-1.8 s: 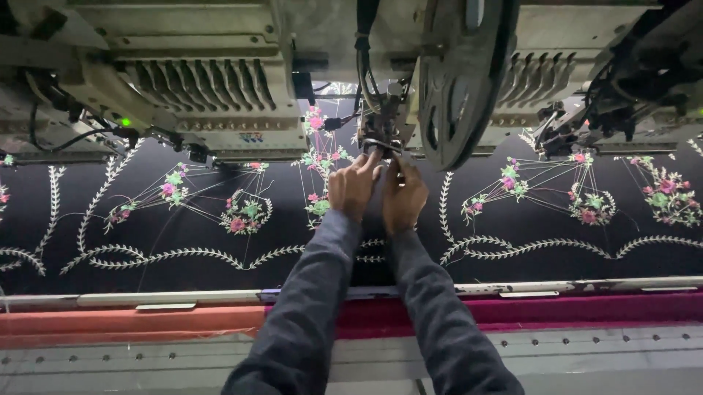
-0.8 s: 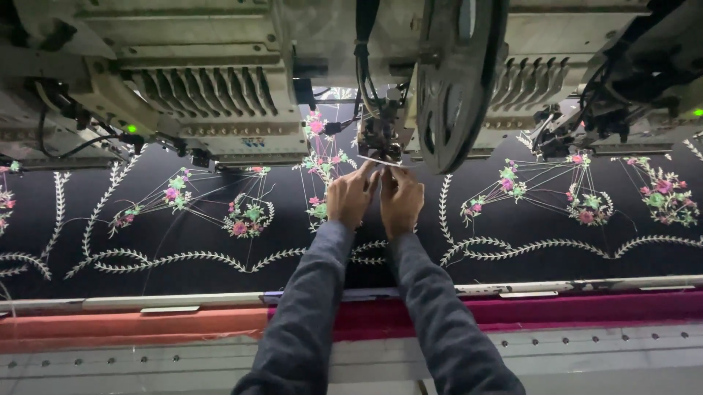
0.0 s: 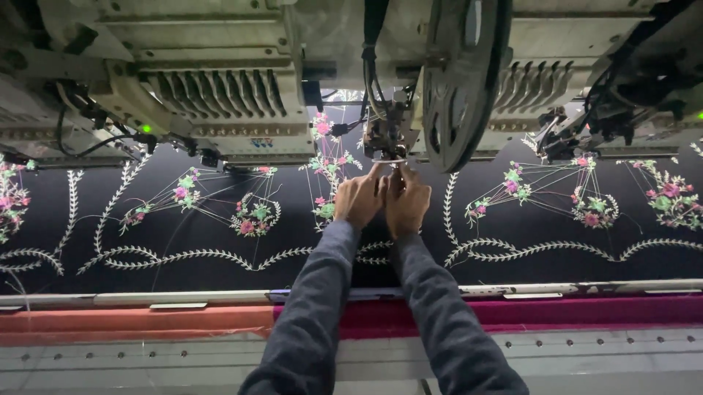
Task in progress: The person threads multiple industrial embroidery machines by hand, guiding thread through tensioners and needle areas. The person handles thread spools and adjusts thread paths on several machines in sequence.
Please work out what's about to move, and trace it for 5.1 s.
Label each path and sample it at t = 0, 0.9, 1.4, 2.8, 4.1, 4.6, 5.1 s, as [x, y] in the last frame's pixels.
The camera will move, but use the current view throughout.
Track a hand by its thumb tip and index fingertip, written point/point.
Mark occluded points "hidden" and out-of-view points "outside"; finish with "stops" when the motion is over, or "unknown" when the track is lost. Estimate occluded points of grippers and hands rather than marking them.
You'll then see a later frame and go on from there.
left hand: [386, 182]/[386, 163] [386, 181]/[387, 158] [386, 182]/[387, 158] [365, 270]/[372, 246] outside outside/[146, 366] outside/[194, 378]
right hand: [394, 174]/[395, 163] [397, 173]/[396, 156] [402, 175]/[405, 155] [371, 270]/[381, 239] outside outside outside

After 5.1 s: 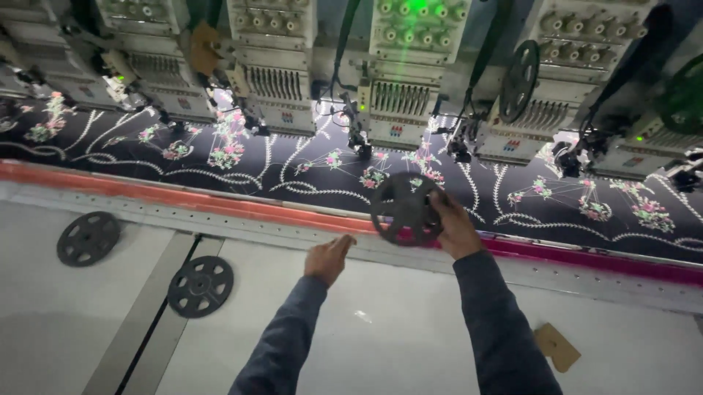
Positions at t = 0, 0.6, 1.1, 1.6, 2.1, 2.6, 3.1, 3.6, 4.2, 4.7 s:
black plastic spoked reel: [408, 210] [393, 190] [377, 199] [389, 177] [360, 194] [380, 190] [396, 178] [362, 183] [378, 179] [387, 173]
left hand: [348, 246]/[352, 236] [367, 258]/[365, 242] [351, 210]/[348, 205] [357, 254]/[360, 250] [344, 216]/[348, 211] [344, 220]/[346, 220] [359, 273]/[359, 268] [349, 212]/[350, 211] [341, 220]/[352, 225] [360, 262]/[364, 271]
right hand: [430, 190]/[423, 190] [419, 188]/[412, 183] [376, 200]/[388, 174] [400, 181]/[390, 179] [369, 204]/[367, 201] [395, 186]/[386, 182] [396, 190]/[390, 185] [373, 197]/[370, 196] [388, 184]/[382, 176] [386, 192]/[384, 182]

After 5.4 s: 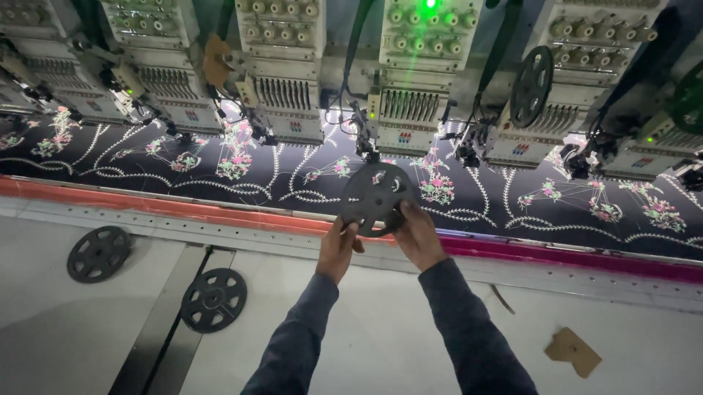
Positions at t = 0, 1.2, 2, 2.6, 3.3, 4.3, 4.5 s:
black plastic spoked reel: [378, 200] [349, 157] [346, 74] [353, 70] [364, 73] stops
left hand: [355, 224]/[357, 215] [340, 162]/[346, 163] [343, 78]/[351, 86] [340, 66]/[347, 60] [361, 68]/[363, 67] [369, 162]/[369, 161] [369, 167]/[368, 165]
right hand: [397, 194]/[391, 188] [370, 156]/[376, 150] [359, 69]/[362, 65] [358, 44]/[366, 34] [363, 24]/[368, 24] [371, 177]/[365, 166] [358, 179]/[357, 176]

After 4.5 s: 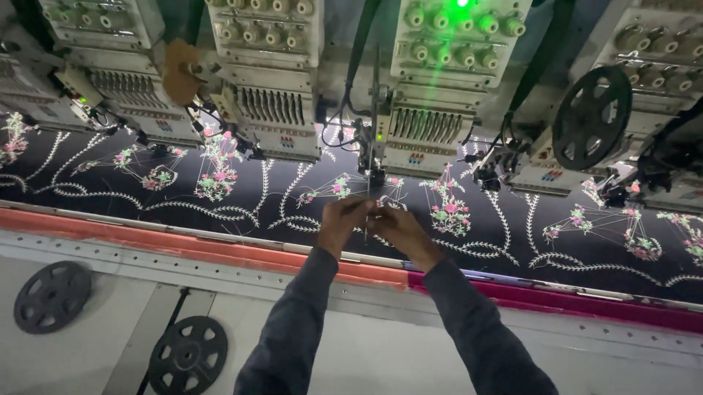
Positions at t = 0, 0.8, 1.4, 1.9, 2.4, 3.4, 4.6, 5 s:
left hand: [375, 206]/[374, 202] [376, 207]/[374, 201] [369, 222]/[369, 217] [359, 220]/[362, 213] [353, 214]/[356, 207] [350, 208]/[353, 202] [340, 191]/[340, 188] [344, 171]/[342, 171]
right hand: [362, 227]/[360, 218] [362, 231]/[365, 224] [359, 233]/[359, 229] [366, 220]/[364, 219] [352, 164]/[368, 162] [347, 149]/[373, 167] [380, 179]/[383, 189] [382, 202]/[384, 205]

